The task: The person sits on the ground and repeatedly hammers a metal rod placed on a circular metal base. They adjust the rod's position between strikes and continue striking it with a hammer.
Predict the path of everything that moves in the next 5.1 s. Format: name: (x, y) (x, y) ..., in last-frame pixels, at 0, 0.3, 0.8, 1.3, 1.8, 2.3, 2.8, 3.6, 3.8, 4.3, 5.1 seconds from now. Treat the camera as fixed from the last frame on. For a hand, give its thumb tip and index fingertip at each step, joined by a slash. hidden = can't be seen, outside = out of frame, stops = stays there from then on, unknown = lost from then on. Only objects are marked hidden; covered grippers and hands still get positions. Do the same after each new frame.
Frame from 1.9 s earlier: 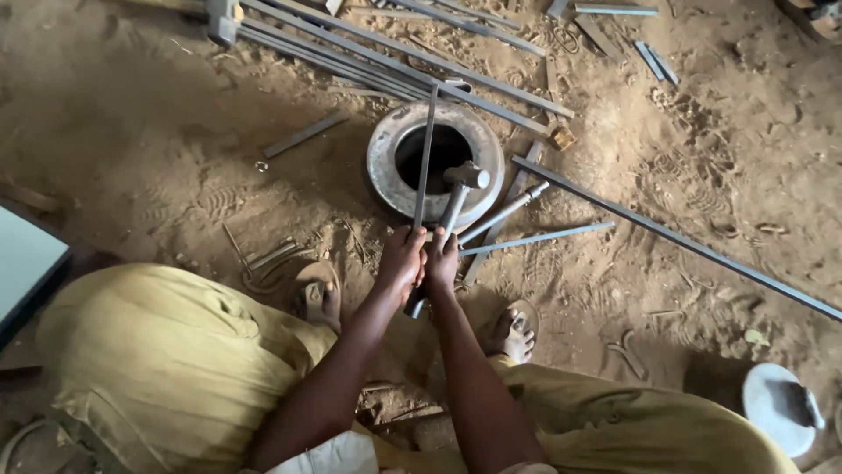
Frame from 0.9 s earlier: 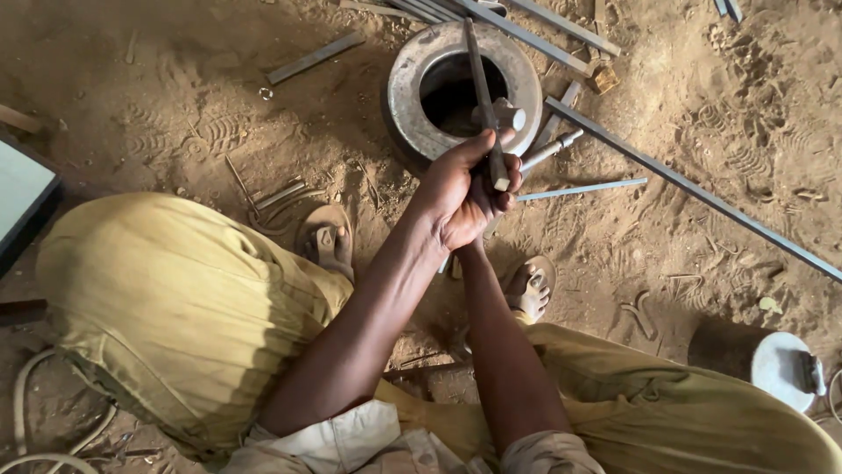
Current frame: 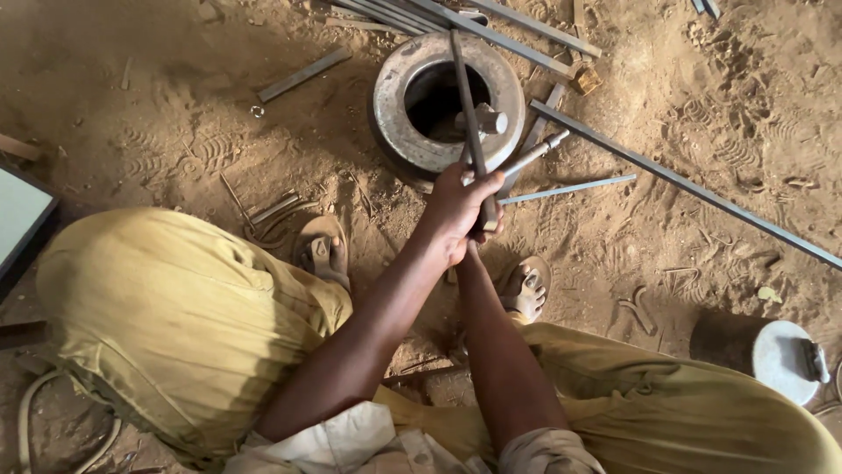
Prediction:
square metal rod: (472, 125) (440, 149) (434, 150) (438, 136) (443, 127) (446, 133) (449, 147) (483, 101) stops
metal-handled hammer: (479, 142) (464, 153) (469, 152) (511, 114) (493, 50) (570, 14) (515, 86) (506, 129) (506, 124) (506, 125) (498, 128)
left hand: (498, 176)/(490, 176) (444, 221)/(440, 226) (428, 222)/(428, 229) (428, 220)/(417, 224) (428, 209)/(424, 227) (428, 217)/(423, 231) (429, 220)/(423, 237) (477, 134)/(502, 129) (477, 128)/(500, 128) (481, 126)/(501, 125) (486, 124)/(503, 133)
right hand: (457, 198)/(461, 191) (452, 186)/(448, 190) (459, 178)/(454, 183) (488, 143)/(488, 145) (477, 76)/(500, 60) (537, 54)/(524, 73) (506, 116)/(500, 136) (492, 172)/(487, 169) (485, 176)/(486, 170) (485, 178)/(485, 173) (480, 174)/(479, 180)

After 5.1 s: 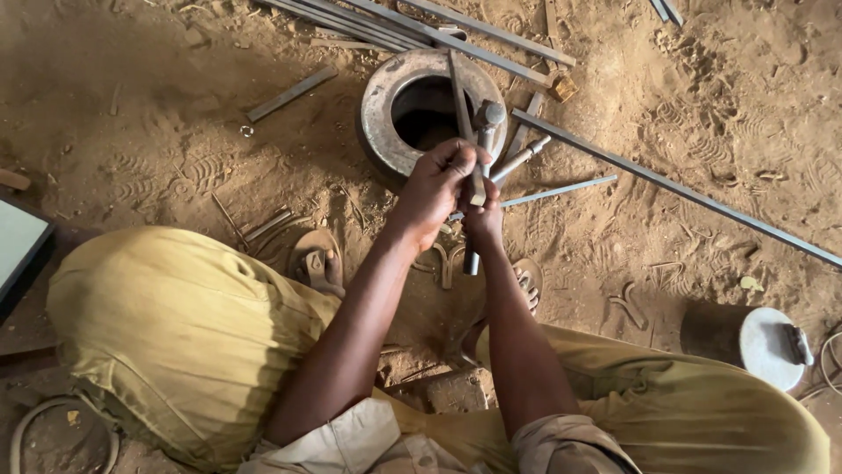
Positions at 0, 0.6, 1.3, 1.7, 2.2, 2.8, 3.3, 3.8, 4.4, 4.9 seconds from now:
square metal rod: (464, 124) (446, 130) (451, 149) (473, 147) (468, 156) (443, 157) (443, 159) (450, 166) stops
metal-handled hammer: (485, 145) (489, 154) (635, 124) (614, 108) (594, 99) (551, 76) (539, 85) (499, 95) (491, 102) (494, 134)
left hand: (471, 150)/(489, 157) (442, 209)/(437, 211) (410, 135)/(405, 93) (403, 209)/(383, 191) (439, 229)/(432, 244) (419, 238)/(424, 267) (422, 241)/(423, 274) (425, 248)/(423, 281) (425, 251)/(424, 284) (456, 233)/(461, 246)
right hand: (470, 190)/(470, 196) (481, 181)/(473, 195) (619, 156)/(584, 158) (604, 138)/(569, 143) (567, 134)/(545, 146) (509, 114)/(511, 119) (517, 127)/(508, 141) (495, 123)/(491, 139) (486, 125)/(484, 138) (487, 166)/(481, 173)

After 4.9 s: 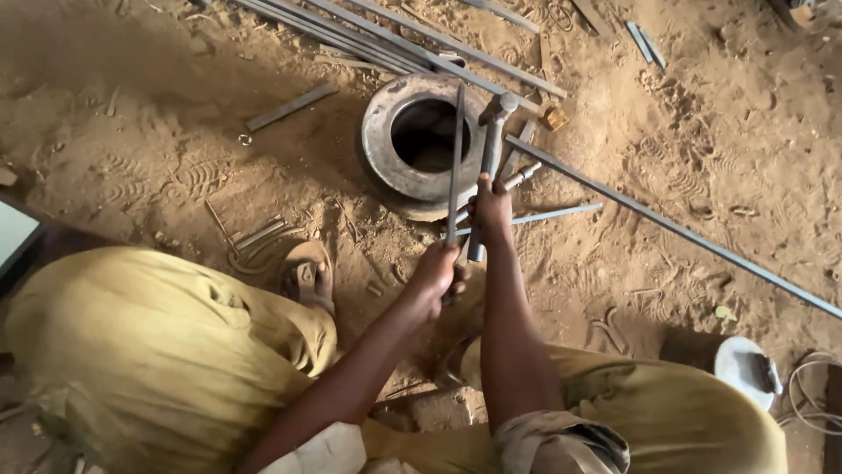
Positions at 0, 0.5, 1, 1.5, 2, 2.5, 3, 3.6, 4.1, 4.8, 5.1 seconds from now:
square metal rod: (455, 178) (471, 168) (476, 160) (456, 181) (445, 182) (443, 174) (469, 152) (449, 153) (448, 125) (426, 115) (431, 118)
metal-handled hammer: (492, 147) (483, 162) (485, 151) (482, 157) (569, 59) (490, 132) (486, 142) (509, 142) (479, 133) (467, 161) (481, 176)
left hand: (457, 243)/(461, 257) (471, 204)/(491, 209) (471, 202)/(493, 202) (452, 239)/(468, 248) (430, 268)/(435, 298) (431, 264)/(438, 287) (461, 197)/(482, 202) (442, 228)/(448, 231) (425, 214)/(430, 235) (420, 192)/(424, 203) (430, 194)/(435, 202)
right hand: (485, 178)/(478, 185) (490, 205)/(484, 211) (489, 209)/(474, 213) (475, 195)/(472, 200) (537, 109)/(531, 97) (485, 169)/(482, 176) (477, 177)/(470, 184) (494, 171)/(487, 178) (474, 169)/(479, 180) (457, 204)/(468, 208) (458, 219)/(465, 232)

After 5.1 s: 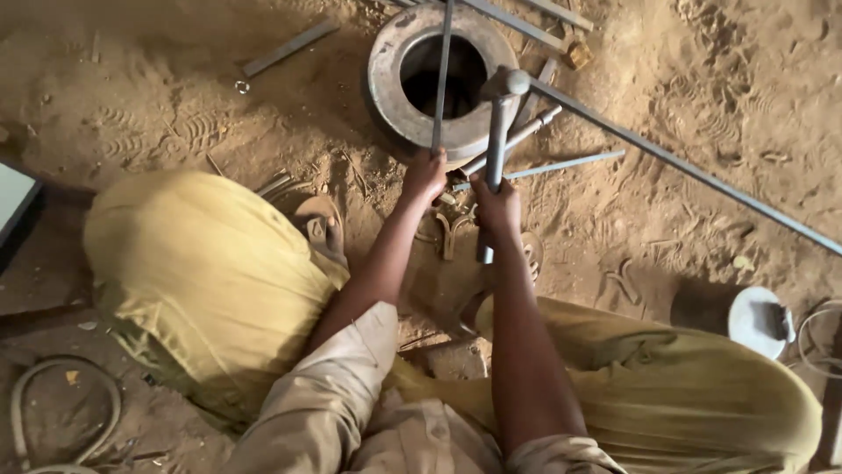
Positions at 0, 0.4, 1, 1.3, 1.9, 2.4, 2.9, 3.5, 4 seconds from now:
square metal rod: (443, 68) (445, 85) (428, 87) (443, 86) (443, 94) (442, 105) (432, 102) (433, 102) (453, 94)
metal-handled hammer: (497, 132) (492, 142) (539, 82) (471, 119) (463, 118) (508, 83) (570, 67) (462, 94) (501, 128)
left hand: (442, 153)/(446, 161) (457, 137)/(456, 143) (426, 168)/(417, 169) (431, 181)/(422, 176) (430, 201)/(421, 194) (434, 198)/(421, 207) (426, 193)/(425, 206) (422, 191)/(426, 202) (456, 134)/(466, 142)
right hand: (472, 179)/(479, 192) (464, 180)/(467, 194) (484, 116)/(487, 130) (449, 167)/(455, 177) (452, 174)/(457, 186) (476, 130)/(482, 132) (514, 124)/(511, 128) (454, 158)/(462, 168) (474, 167)/(475, 173)

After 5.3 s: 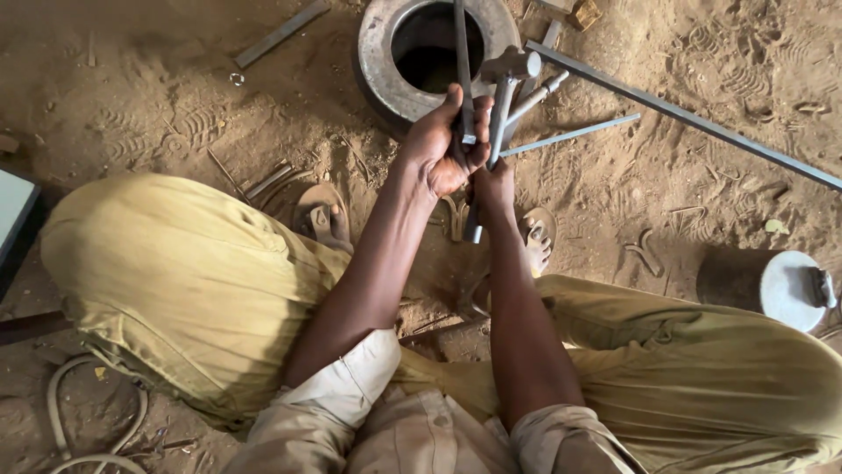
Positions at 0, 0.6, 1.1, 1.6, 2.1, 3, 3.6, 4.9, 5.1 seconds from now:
square metal rod: (463, 59) (448, 53) (451, 53) (455, 48) (446, 67) (452, 68) (479, 78) (483, 72) (485, 73)
metal-handled hammer: (501, 108) (616, 22) (507, 73) (497, 100) (560, 50) (483, 91) (529, 107) (519, 105) (518, 105)
left hand: (452, 86)/(486, 104) (438, 132)/(446, 152) (439, 131)/(443, 158) (440, 138)/(444, 152) (433, 169)/(439, 201) (441, 172)/(450, 195) (475, 113)/(504, 129) (466, 97)/(516, 117) (471, 100)/(520, 116)
right hand: (472, 157)/(473, 163) (527, 80)/(532, 84) (470, 140)/(477, 153) (472, 162)/(479, 172) (495, 101)/(499, 118) (467, 152)/(475, 160) (502, 157)/(503, 163) (490, 162)/(484, 172) (486, 161)/(482, 169)

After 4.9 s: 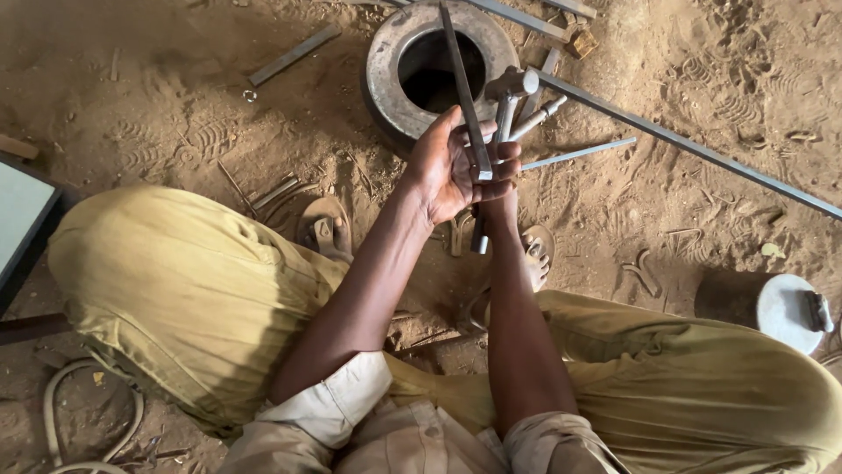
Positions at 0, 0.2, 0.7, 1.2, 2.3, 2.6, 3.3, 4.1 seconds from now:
square metal rod: (463, 87) (464, 88) (463, 89) (457, 91) (442, 83) (445, 93) (453, 87) (459, 71)
metal-handled hammer: (505, 118) (505, 118) (503, 118) (503, 115) (518, 66) (547, 45) (509, 115) (566, 62)
left hand: (447, 110)/(498, 127) (452, 112)/(501, 126) (455, 113)/(497, 132) (460, 128)/(486, 131) (441, 191)/(438, 197) (438, 196)/(436, 208) (451, 144)/(460, 159) (444, 163)/(444, 180)
right hand: (481, 173)/(476, 184) (477, 173)/(474, 181) (475, 165)/(475, 159) (470, 168)/(473, 174) (496, 127)/(492, 142) (506, 97)/(502, 108) (489, 155)/(497, 168) (511, 128)/(505, 134)

